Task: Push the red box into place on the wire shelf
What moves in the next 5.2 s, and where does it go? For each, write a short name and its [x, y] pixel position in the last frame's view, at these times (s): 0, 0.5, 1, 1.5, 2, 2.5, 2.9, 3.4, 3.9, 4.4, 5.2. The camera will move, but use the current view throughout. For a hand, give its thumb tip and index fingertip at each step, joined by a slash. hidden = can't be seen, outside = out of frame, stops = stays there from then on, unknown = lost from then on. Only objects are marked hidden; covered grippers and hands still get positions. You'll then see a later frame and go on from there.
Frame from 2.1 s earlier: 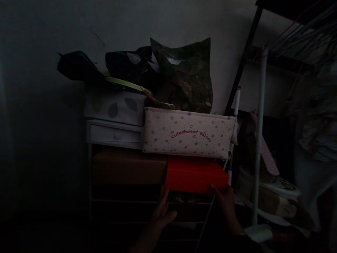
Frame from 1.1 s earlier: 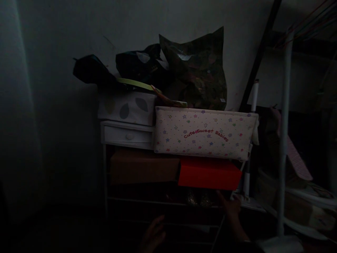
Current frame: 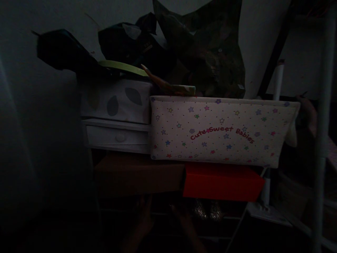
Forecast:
left hand: [147, 216]/[150, 193] [143, 212]/[150, 193] [158, 215]/[163, 197] [167, 224]/[169, 200] [170, 224]/[170, 198] [169, 223]/[171, 197] [159, 217]/[164, 201] [142, 214]/[150, 195] [148, 198]/[147, 193] [150, 194]/[149, 193] [163, 199]/[158, 192]

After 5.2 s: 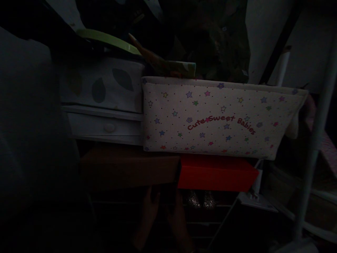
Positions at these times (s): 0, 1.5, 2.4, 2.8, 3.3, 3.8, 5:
silver glitter shoe: [193, 199] [193, 199] [191, 197] [191, 196] [185, 196] stops
left hand: [158, 191]/[152, 184] [161, 200]/[163, 194] [184, 216]/[184, 194] [184, 216]/[182, 192] [186, 216]/[180, 192] [188, 218]/[182, 194] [182, 213]/[183, 197]
right hand: [169, 203]/[175, 187] [202, 198]/[201, 195] unknown

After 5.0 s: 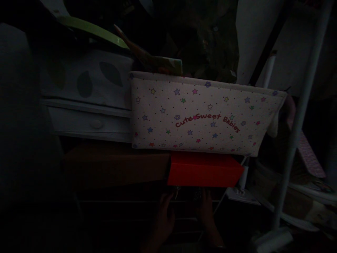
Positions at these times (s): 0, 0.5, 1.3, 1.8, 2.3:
silver glitter shoe: [198, 195] [195, 194] [191, 194] [189, 194] [187, 194]
left hand: [171, 209]/[173, 193] [172, 212]/[176, 197] [173, 215]/[179, 199] [171, 216]/[177, 195] [173, 219]/[178, 196]
right hand: [195, 199]/[200, 185] [194, 195]/[195, 186] [197, 185]/[195, 183] [193, 185]/[194, 183] [190, 186]/[191, 183]

